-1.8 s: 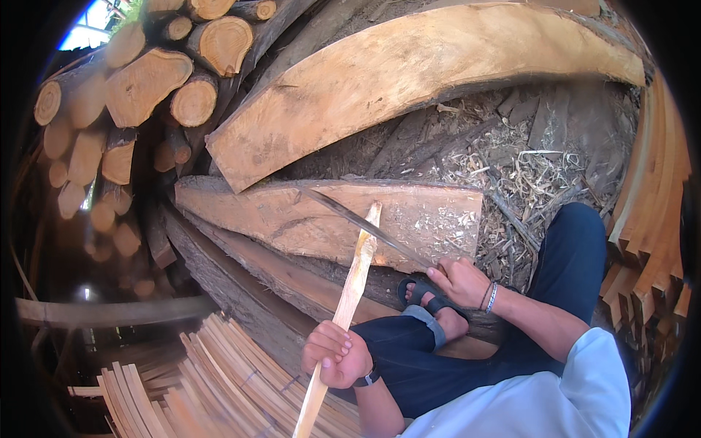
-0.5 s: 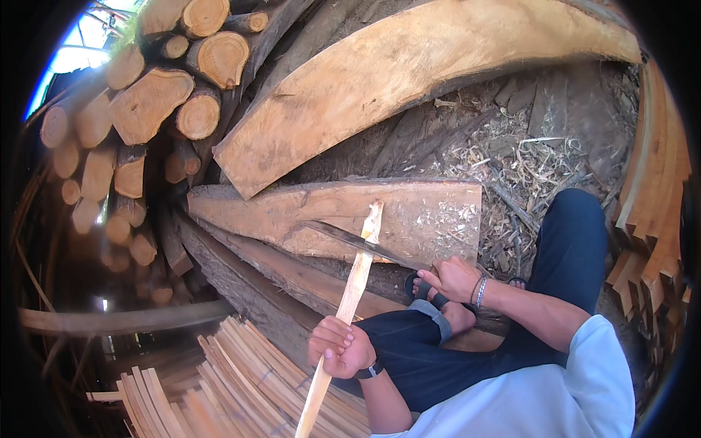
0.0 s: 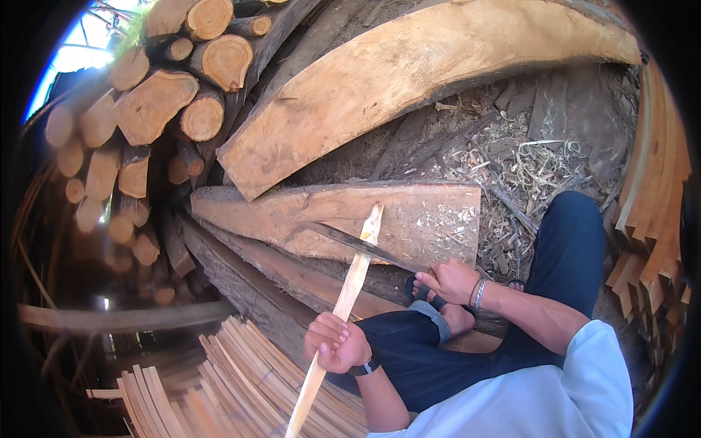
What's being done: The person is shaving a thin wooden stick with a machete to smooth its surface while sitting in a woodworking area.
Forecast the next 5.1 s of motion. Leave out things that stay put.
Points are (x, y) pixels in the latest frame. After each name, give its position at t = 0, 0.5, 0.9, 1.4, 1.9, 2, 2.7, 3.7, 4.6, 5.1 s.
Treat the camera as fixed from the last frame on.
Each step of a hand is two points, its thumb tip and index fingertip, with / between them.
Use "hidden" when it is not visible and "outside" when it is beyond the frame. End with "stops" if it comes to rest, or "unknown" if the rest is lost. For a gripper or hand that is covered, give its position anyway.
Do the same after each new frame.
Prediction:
thin pale wooden stick: (341, 313) (337, 314) (336, 315) (333, 314) (328, 313) (326, 314) (332, 311) (324, 314) (298, 287) (243, 267)
machete: (378, 252) (374, 263) (369, 267) (367, 246) (376, 249) (373, 247) (375, 248) (363, 269) (361, 246) (357, 231)
left hand: (322, 343)/(333, 348) (316, 341)/(330, 348) (316, 342)/(330, 348) (306, 341)/(323, 347) (297, 341)/(314, 346) (296, 342)/(314, 347) (306, 341)/(321, 346) (293, 338)/(311, 344) (251, 302)/(270, 313) (224, 244)/(249, 252)
right hand: (418, 279)/(436, 282) (416, 281)/(433, 290) (415, 282)/(434, 288) (420, 274)/(438, 285) (416, 273)/(434, 285) (416, 273)/(433, 285) (419, 270)/(433, 285) (412, 285)/(431, 289) (405, 270)/(421, 280) (402, 264)/(420, 276)

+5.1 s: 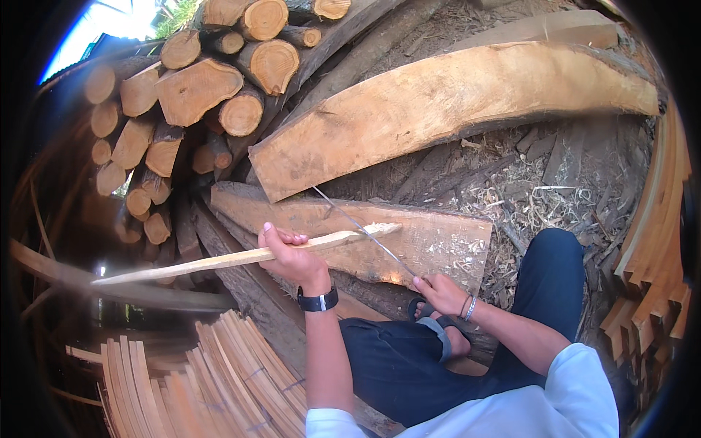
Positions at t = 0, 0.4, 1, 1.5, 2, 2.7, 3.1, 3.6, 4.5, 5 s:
thin pale wooden stick: (274, 252) (224, 223) (233, 268) (234, 260) (236, 247) (232, 239) (236, 249) (286, 341) (310, 333) (305, 333)
machete: (377, 243) (392, 236) (447, 249) (446, 252) (423, 238) (401, 239) (397, 242) (395, 260) (385, 264) (382, 266)
left hand: (260, 227)/(282, 239) (211, 222)/(256, 216) (191, 283)/(230, 267) (197, 271)/(229, 256) (209, 247)/(246, 245) (226, 242)/(271, 245) (231, 258)/(276, 251) (277, 365)/(307, 323) (280, 380)/(309, 341) (274, 380)/(302, 343)
right hand: (414, 279)/(427, 294) (424, 278)/(432, 282) (465, 287)/(475, 290) (464, 282)/(471, 291) (462, 272)/(470, 291) (438, 272)/(449, 291) (433, 277)/(445, 293) (441, 299)/(450, 305) (427, 297)/(444, 301) (425, 297)/(441, 305)

